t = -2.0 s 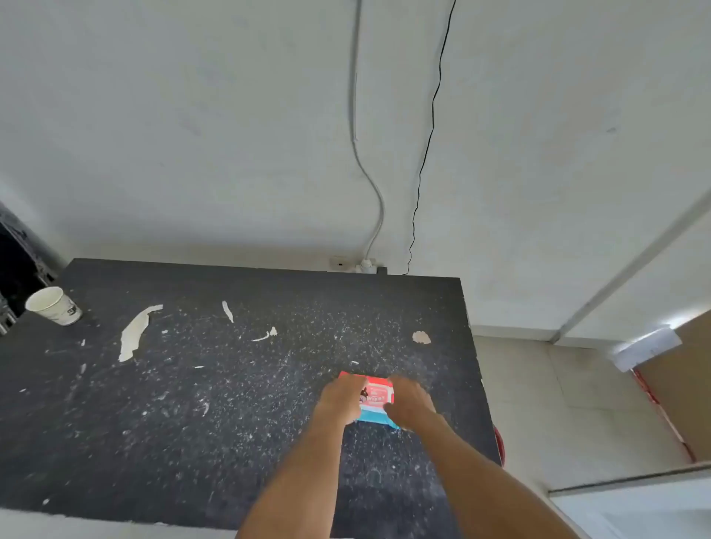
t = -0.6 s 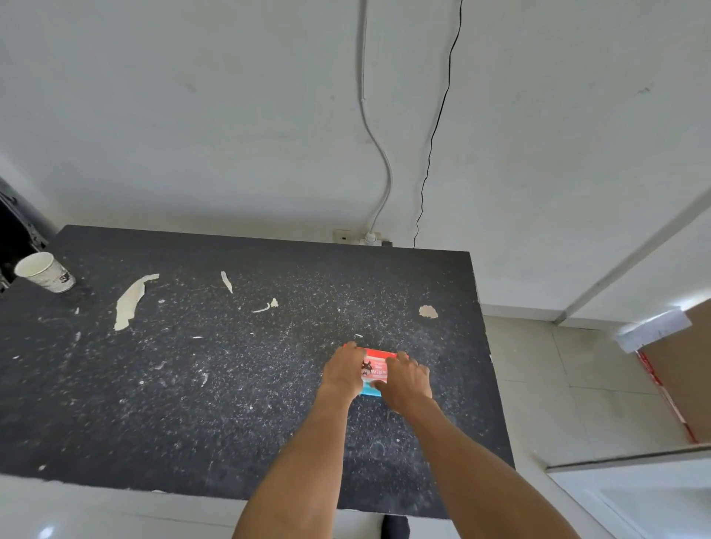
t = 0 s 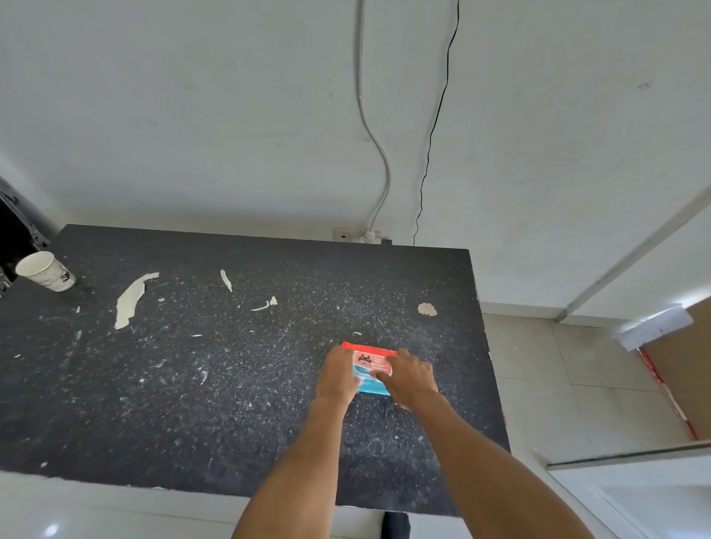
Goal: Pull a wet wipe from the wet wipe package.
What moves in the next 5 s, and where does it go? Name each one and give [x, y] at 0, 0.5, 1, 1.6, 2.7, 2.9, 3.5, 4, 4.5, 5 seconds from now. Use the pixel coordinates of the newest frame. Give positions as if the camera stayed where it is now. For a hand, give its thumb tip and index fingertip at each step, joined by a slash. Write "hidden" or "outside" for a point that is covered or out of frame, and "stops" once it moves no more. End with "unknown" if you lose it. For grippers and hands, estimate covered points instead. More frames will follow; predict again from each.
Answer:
white wet wipe: hidden hidden hidden hidden [370, 357] [390, 350] [413, 358] [412, 359] [404, 361] [408, 354]
left hand: [358, 371]/[353, 349] [361, 377]/[349, 357] [359, 375]/[358, 341] [360, 379]/[353, 347] [361, 372]/[357, 353] [365, 372]/[360, 351] [371, 388]/[378, 361] [367, 343]/[368, 313] [370, 400]/[371, 365] [377, 379]/[376, 349]
right hand: [374, 369]/[386, 359] [383, 349]/[389, 357] [391, 344]/[392, 332] [383, 363]/[380, 352] [386, 356]/[381, 358] [411, 345]/[408, 349] [437, 341]/[436, 338] [434, 332]/[431, 333] [422, 336]/[419, 337] [420, 331]/[425, 326]

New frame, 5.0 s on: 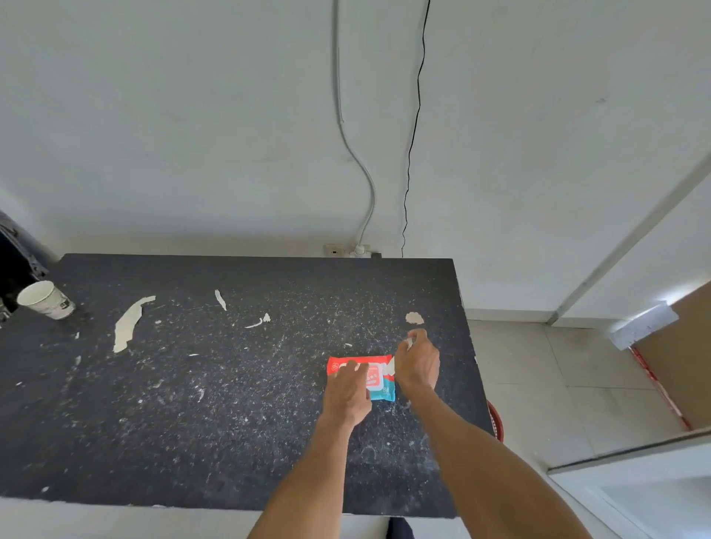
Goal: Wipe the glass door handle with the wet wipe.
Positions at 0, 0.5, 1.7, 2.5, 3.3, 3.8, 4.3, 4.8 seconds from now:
white wet wipe: [394, 361] [386, 312] outside hidden hidden hidden hidden hidden
left hand: [366, 387]/[365, 358] [378, 309]/[376, 312] outside unknown
right hand: [404, 339]/[410, 333] [400, 289]/[405, 279] outside unknown

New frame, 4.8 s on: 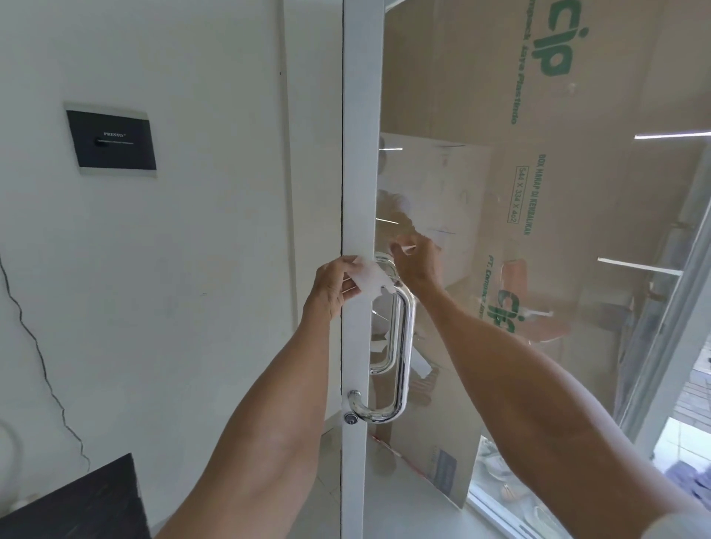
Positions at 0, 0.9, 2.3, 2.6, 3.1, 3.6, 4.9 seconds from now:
white wet wipe: [373, 276] [376, 276] [365, 274] [369, 274] [365, 256] [363, 247] [356, 271]
left hand: [359, 268]/[362, 260] [338, 263]/[341, 265] [348, 266]/[346, 277] [360, 271]/[350, 271] [364, 223]/[357, 221] [355, 216]/[351, 215] [337, 281]/[344, 274]
right hand: [388, 241]/[392, 246] [365, 253]/[371, 250] [366, 259]/[375, 262] [372, 259]/[382, 265] [379, 248]/[389, 240] [359, 257]/[381, 223] [352, 274]/[372, 277]

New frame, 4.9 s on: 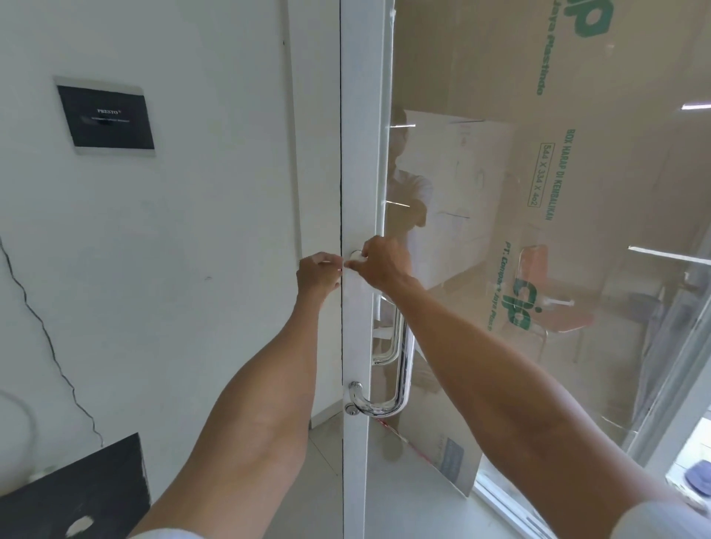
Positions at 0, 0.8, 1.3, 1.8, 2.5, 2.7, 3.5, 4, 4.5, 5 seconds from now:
white wet wipe: [354, 259] [353, 262] [389, 275] [368, 272] [376, 285] [389, 285] [410, 292] [425, 328] [419, 346] [420, 313]
white-framed glass door with chrome handle: [520, 272] [525, 269] [538, 270] [544, 271] [562, 277] [563, 280] [566, 282] [558, 300] [550, 301] [540, 301]
left hand: [334, 270]/[342, 262] [345, 269]/[357, 254] [350, 246]/[349, 223] [349, 252]/[346, 223] [369, 266]/[345, 231] [370, 271]/[362, 249] [364, 278]/[380, 276] [365, 296]/[381, 282] [379, 293]/[379, 279] [377, 293]/[379, 280]
right hand: [350, 262]/[372, 266] [361, 266]/[368, 263] [386, 282]/[393, 270] [367, 277]/[376, 268] [375, 286]/[376, 281] [390, 295]/[396, 277] [408, 299]/[418, 288] [414, 329]/[425, 334] [408, 347]/[419, 352] [409, 312]/[423, 324]

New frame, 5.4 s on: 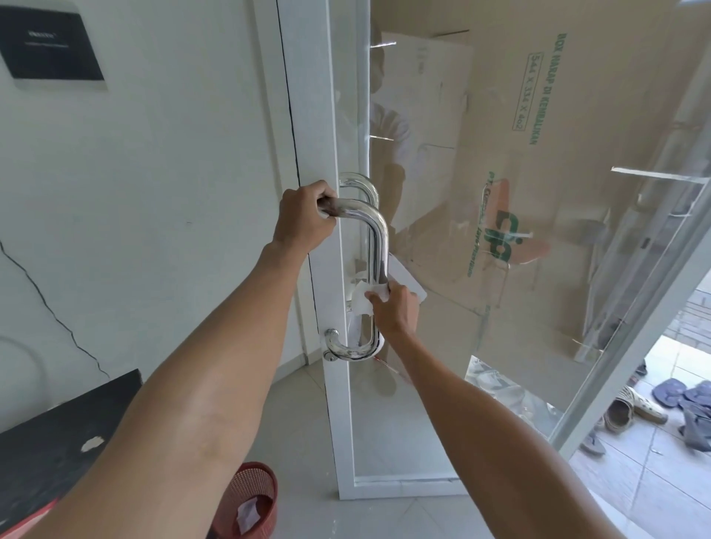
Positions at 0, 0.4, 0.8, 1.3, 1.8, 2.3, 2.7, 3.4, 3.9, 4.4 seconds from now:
white wet wipe: [370, 296] [373, 255] [371, 311] [367, 303] [369, 300] [378, 341] [375, 302] [372, 285] [369, 318] [379, 247]
right hand: [367, 291]/[379, 296] [373, 250]/[383, 260] [371, 306]/[383, 312] [371, 299]/[380, 308] [369, 297]/[380, 303] [376, 342]/[388, 331] [369, 302]/[376, 307] [377, 283]/[380, 273] [376, 320]/[373, 321] [382, 257]/[381, 251]

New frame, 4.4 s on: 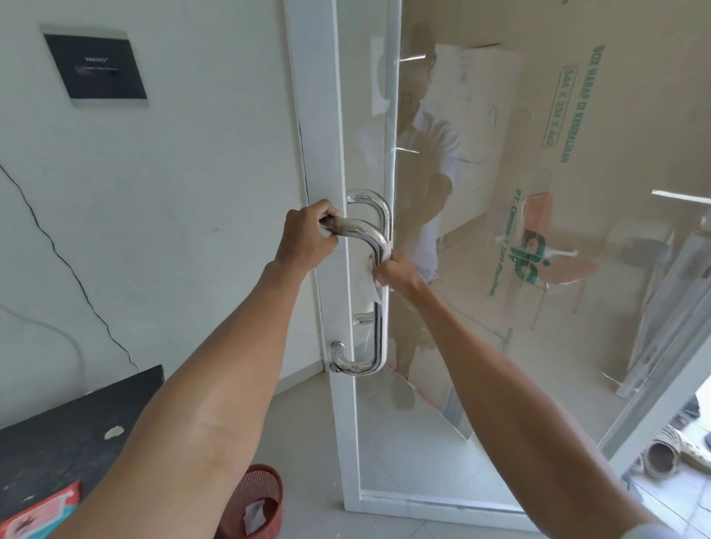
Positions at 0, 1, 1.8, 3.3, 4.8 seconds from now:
white wet wipe: [379, 270] [364, 236] [375, 237] [340, 214] [359, 227]
white-framed glass door with chrome handle: [509, 233] [518, 231] [516, 229] [521, 232] [517, 221]
left hand: [332, 238]/[338, 221] [368, 237]/[382, 227] [356, 244]/[372, 231] [325, 211]/[331, 213] [346, 226]/[342, 197]
right hand: [381, 280]/[380, 275] [371, 231]/[387, 223] [370, 261]/[383, 269] [368, 261]/[381, 264] [368, 254]/[380, 256]

